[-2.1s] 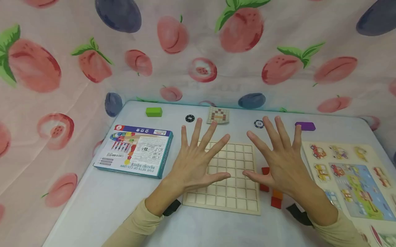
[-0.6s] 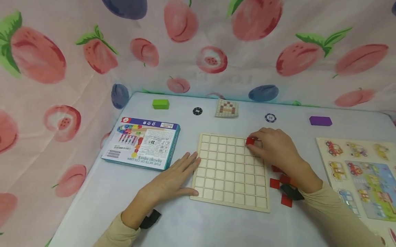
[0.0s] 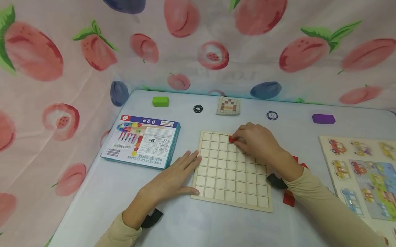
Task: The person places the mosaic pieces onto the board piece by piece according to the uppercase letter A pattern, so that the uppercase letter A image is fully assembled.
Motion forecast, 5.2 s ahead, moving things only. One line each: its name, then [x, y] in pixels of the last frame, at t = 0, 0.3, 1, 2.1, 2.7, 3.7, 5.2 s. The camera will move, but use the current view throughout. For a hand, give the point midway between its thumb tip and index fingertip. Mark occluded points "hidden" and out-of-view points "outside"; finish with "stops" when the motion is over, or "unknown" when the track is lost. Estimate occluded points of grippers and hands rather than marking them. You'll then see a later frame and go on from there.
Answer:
red square tile: [279, 167] [279, 167] [275, 159] [241, 148] stops
red square tile: [295, 159] hidden hidden hidden [296, 158] [251, 158] [251, 158]
red square tile: [290, 171] [290, 171] [290, 171] [290, 171] [290, 171] hidden [294, 162]
right hand: [235, 141] [258, 149] [272, 163] [263, 154] [292, 161] [254, 162] [291, 163]

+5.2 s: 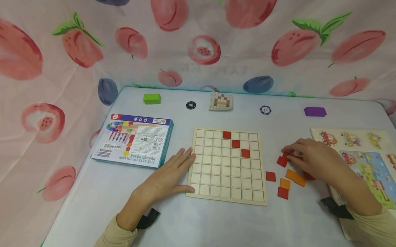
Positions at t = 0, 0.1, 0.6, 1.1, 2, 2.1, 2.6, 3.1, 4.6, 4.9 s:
red square tile: [287, 156] [288, 155] [287, 149] [245, 162] stops
red square tile: hidden [298, 160] [298, 160] [298, 160] [299, 160] [298, 159] [293, 162] [253, 171] [245, 173] [245, 173]
red square tile: [282, 161] [282, 161] [282, 161] [282, 161] [282, 161] [282, 161] [282, 161] hidden [278, 159] [253, 147]
right hand: [284, 157] [285, 157] [282, 154] [246, 166] [297, 163] [296, 163] [292, 164] [254, 173] [276, 163] [252, 152]

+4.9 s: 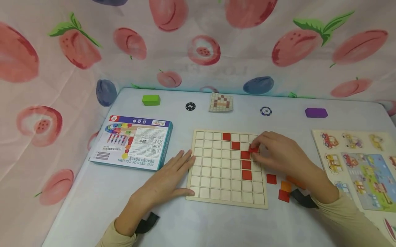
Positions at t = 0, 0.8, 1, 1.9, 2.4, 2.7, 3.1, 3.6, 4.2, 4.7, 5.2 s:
red square tile: [254, 149] [217, 144] stops
red square tile: [271, 179] hidden hidden [275, 181] [230, 156] [208, 151] stops
red square tile: [310, 178] [310, 178] [310, 178] [310, 178] [310, 178] [310, 178] [310, 178] [312, 178] [313, 178] [308, 168] [222, 166]
right hand: [253, 153] [223, 151] [239, 158] [272, 185] [230, 158] [208, 152] [212, 154] [275, 170] [310, 180] [306, 173] [225, 166]

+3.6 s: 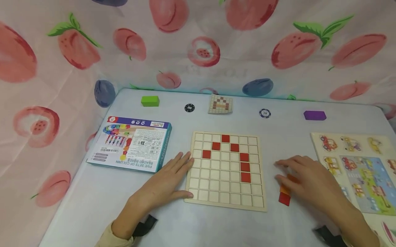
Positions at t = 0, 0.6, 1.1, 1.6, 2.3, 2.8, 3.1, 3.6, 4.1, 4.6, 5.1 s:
red square tile: [311, 181] [312, 181] [307, 170] [221, 168] [205, 163] stops
red square tile: [284, 198] [284, 198] [284, 198] [284, 198] [284, 198] [284, 198] [284, 198] [277, 194] [208, 175] [205, 173] [205, 173]
right hand: [274, 172] [309, 182] [305, 176] [224, 168] [221, 173] [281, 176] [287, 198] [276, 201] [210, 178] [208, 179] [267, 181]

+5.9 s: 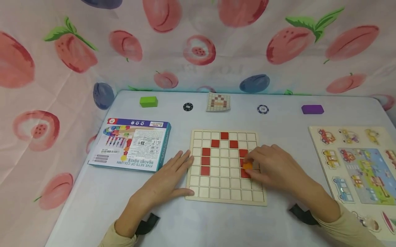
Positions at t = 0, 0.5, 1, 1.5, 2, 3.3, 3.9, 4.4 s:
orange square tile: [248, 165] [215, 161] stops
orange square tile: hidden hidden hidden [283, 180] [276, 172] [225, 162] stops
orange square tile: [301, 178] [301, 178] [301, 178] [301, 178] [301, 178] [301, 178] [286, 169] hidden
right hand: [247, 167] [216, 164] [246, 173] [280, 181] [273, 173] [278, 174] [281, 171] unknown

